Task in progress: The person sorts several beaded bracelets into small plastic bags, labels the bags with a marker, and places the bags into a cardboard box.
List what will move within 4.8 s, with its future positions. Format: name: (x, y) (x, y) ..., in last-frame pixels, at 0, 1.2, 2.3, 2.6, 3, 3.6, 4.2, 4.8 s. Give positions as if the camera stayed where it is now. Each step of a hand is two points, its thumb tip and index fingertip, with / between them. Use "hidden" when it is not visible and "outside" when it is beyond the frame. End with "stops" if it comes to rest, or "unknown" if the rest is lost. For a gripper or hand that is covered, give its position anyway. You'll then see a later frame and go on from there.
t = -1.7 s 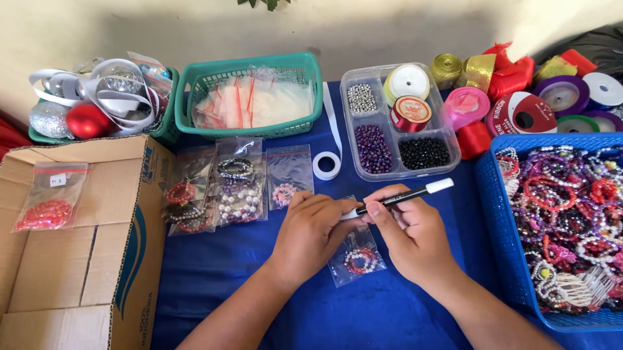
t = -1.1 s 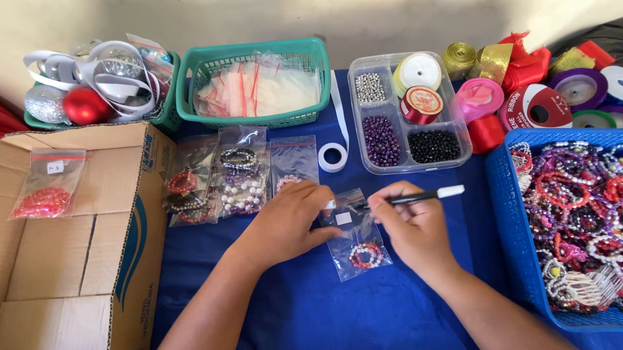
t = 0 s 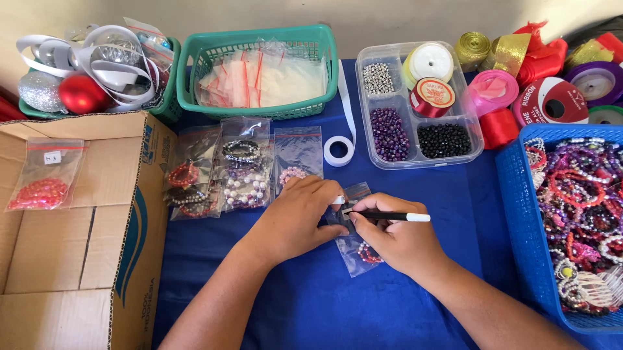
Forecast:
black marker with white end: (386, 215) (397, 211) (394, 213) (394, 212) (420, 197) (417, 200) (419, 200) (413, 223)
white marker cap: (338, 200) (343, 199) (344, 199) (344, 198) (342, 195) (357, 201) (358, 198) (395, 178)
left hand: (342, 236)/(336, 203) (351, 230)/(339, 202) (351, 230)/(341, 202) (351, 230)/(340, 203) (346, 213)/(336, 201) (355, 209)/(356, 198) (354, 207)/(355, 197) (338, 219)/(323, 195)
right hand: (354, 219)/(353, 214) (362, 213)/(363, 211) (362, 216)/(363, 213) (362, 215)/(363, 213) (379, 197)/(382, 193) (382, 197)/(377, 197) (381, 202)/(386, 198) (425, 227)/(397, 205)

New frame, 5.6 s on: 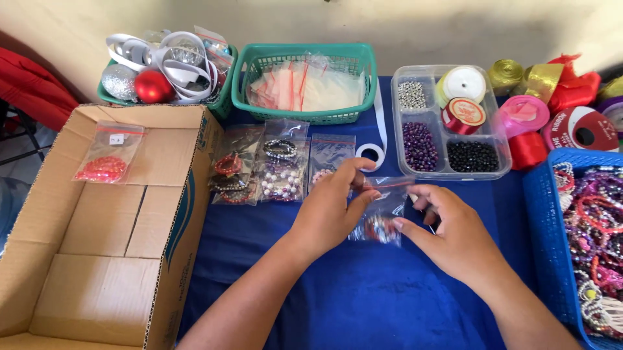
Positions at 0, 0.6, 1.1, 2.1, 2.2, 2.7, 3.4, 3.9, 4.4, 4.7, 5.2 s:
black marker with white end: hidden hidden (419, 221) (419, 221) (419, 221) hidden hidden (427, 204) (422, 185) (419, 173) (441, 204)
white marker cap: hidden hidden (405, 192) (405, 192) (405, 192) hidden hidden (407, 194) (387, 192) (373, 191) (390, 208)
bag with red and white bracelets: (381, 210) (385, 183) (173, 166) (143, 141) (140, 138) (120, 151) stops
bag with pink bracelet: (331, 158) (331, 158) (331, 158) (331, 158) (331, 158) (339, 172) (351, 194) (371, 201) (389, 204) stops
left hand: (376, 196)/(372, 169) (362, 191)/(358, 175) (131, 178)/(126, 158) (140, 149)/(117, 136) (144, 155)/(120, 140) (220, 110)/(200, 90) (335, 175)/(337, 172) (362, 207)/(362, 185) (379, 213)/(394, 196) (379, 199)/(381, 184) (382, 220)/(392, 207)
right hand: (400, 223)/(410, 200) (393, 204)/(386, 208) (188, 188)/(187, 176) (156, 143)/(146, 129) (138, 139)/(132, 128) (281, 140)/(282, 125) (374, 218)/(380, 191) (414, 208)/(424, 202) (403, 211)/(401, 194) (415, 206)/(428, 197) (406, 208)/(402, 208)

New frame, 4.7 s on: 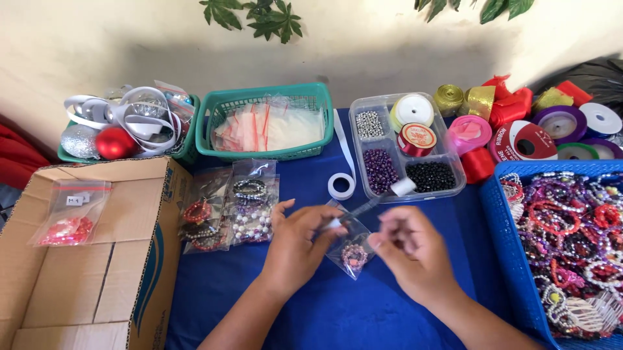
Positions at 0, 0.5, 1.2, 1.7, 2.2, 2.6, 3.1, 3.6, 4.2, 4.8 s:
black marker with white end: (375, 201) (399, 230) (398, 229) (419, 213) (419, 210) (406, 211) (398, 209) (401, 202) (386, 209) (384, 227)
white marker cap: (334, 225) (353, 239) (344, 250) (329, 222) (345, 213) (351, 219) (353, 218) (358, 203) (348, 201) (340, 193)
bag with pink bracelet: (349, 243) (349, 243) (349, 243) (351, 245) (359, 255) stops
white label tape roll: (341, 186) (341, 186) (341, 186) (341, 186) (341, 186) (341, 186) (341, 186) (338, 183) (328, 190) (338, 207)
left hand: (340, 232)/(340, 217) (346, 252)/(353, 238) (343, 262)/(343, 271) (343, 254)/(327, 227) (345, 222)/(343, 221) (350, 228)/(350, 217) (353, 227)/(357, 212) (332, 207)/(332, 181) (331, 209)/(325, 194) (338, 225)/(335, 212)
right hand: (376, 235)/(387, 224) (368, 238)/(365, 237) (373, 239)/(369, 240) (392, 207)/(382, 198) (388, 206)/(390, 207) (376, 212)/(377, 213) (389, 208)/(381, 207) (394, 204)/(401, 199) (388, 214)/(394, 206) (371, 220)/(365, 193)

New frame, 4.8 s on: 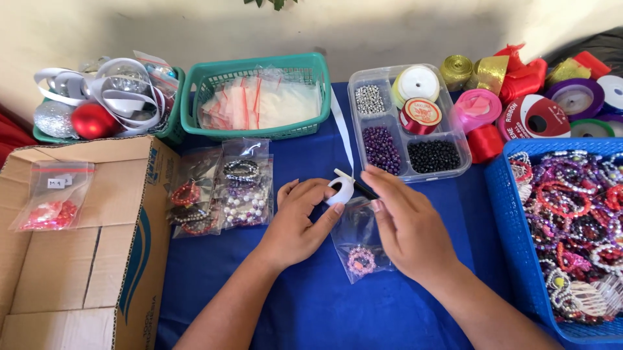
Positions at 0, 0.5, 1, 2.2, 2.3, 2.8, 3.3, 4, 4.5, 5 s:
white label tape roll: (339, 191) (346, 197) (343, 192) (346, 194) (347, 194) (343, 191) (341, 188) (327, 180) (320, 176) (307, 184)
small white label piece: hidden hidden hidden hidden hidden hidden hidden (353, 200) (358, 213) (371, 203)
left hand: (338, 209)/(335, 196) (345, 219)/(342, 201) (336, 211)/(340, 194) (338, 213)/(343, 200) (338, 213)/(343, 200) (336, 209)/(339, 196) (338, 209)/(338, 194) (325, 199)/(323, 185) (330, 201)/(325, 178) (315, 187)/(308, 168)
right hand: (374, 204)/(367, 176) (358, 214)/(358, 187) (360, 216)/(357, 209) (358, 212)/(366, 202) (359, 208)/(370, 196) (366, 211)/(366, 196) (354, 209)/(358, 197) (359, 206)/(360, 197) (362, 214)/(362, 213) (369, 209)/(376, 202)

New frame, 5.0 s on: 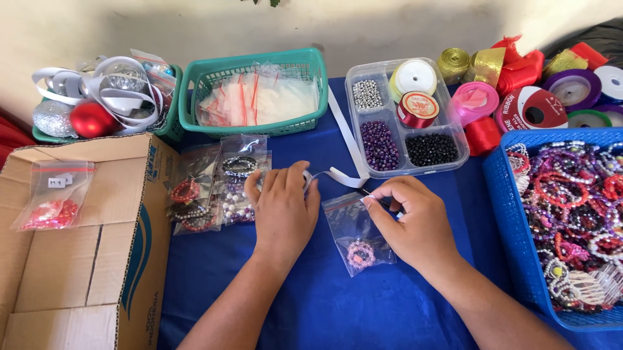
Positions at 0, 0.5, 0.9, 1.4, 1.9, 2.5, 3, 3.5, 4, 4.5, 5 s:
white label tape roll: (305, 180) (283, 176) (279, 176) (293, 184) (296, 178) (304, 165) stops
small white label piece: (368, 198) (355, 205) (349, 203) (342, 201) (329, 164) (357, 205) (355, 206) (346, 210) stops
left hand: (312, 183)/(305, 165) (291, 173)/(280, 157) (285, 170)/(280, 167) (299, 182)/(295, 177) (303, 182)/(293, 162) (323, 195)/(320, 178) (346, 240)/(337, 210) stops
right hand: (366, 204)/(373, 197) (358, 210)/(363, 203) (356, 215)/(362, 210) (342, 208)/(349, 198) (335, 175)/(335, 161) (365, 214)/(359, 206) (362, 206)/(362, 200) (353, 210)/(352, 206) (350, 213)/(353, 209) (349, 214)/(355, 215) (348, 211)/(368, 207)

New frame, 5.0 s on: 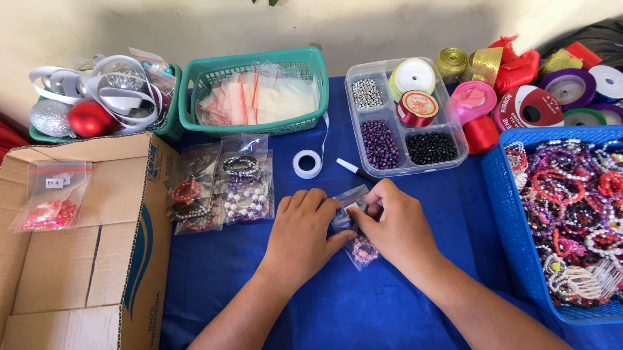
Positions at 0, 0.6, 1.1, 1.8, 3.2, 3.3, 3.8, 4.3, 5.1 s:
black marker with white end: (370, 178) (370, 178) (376, 183) (417, 181) (402, 197) (399, 199) (393, 204) (393, 203) (397, 200)
white marker cap: (347, 165) (347, 165) (338, 169) (378, 192) (340, 200) stops
left hand: (349, 239)/(338, 207) (358, 246)/(356, 204) (362, 257)/(357, 202) (357, 233)/(356, 200) (355, 226)/(336, 211) stops
right hand: (351, 208)/(371, 204) (386, 196)/(399, 180) (383, 193)/(390, 184) (387, 186)/(390, 184) (364, 204)/(364, 199) (362, 206)/(362, 203) (358, 209)/(359, 205) (359, 208)/(359, 206) (362, 204)/(364, 203)

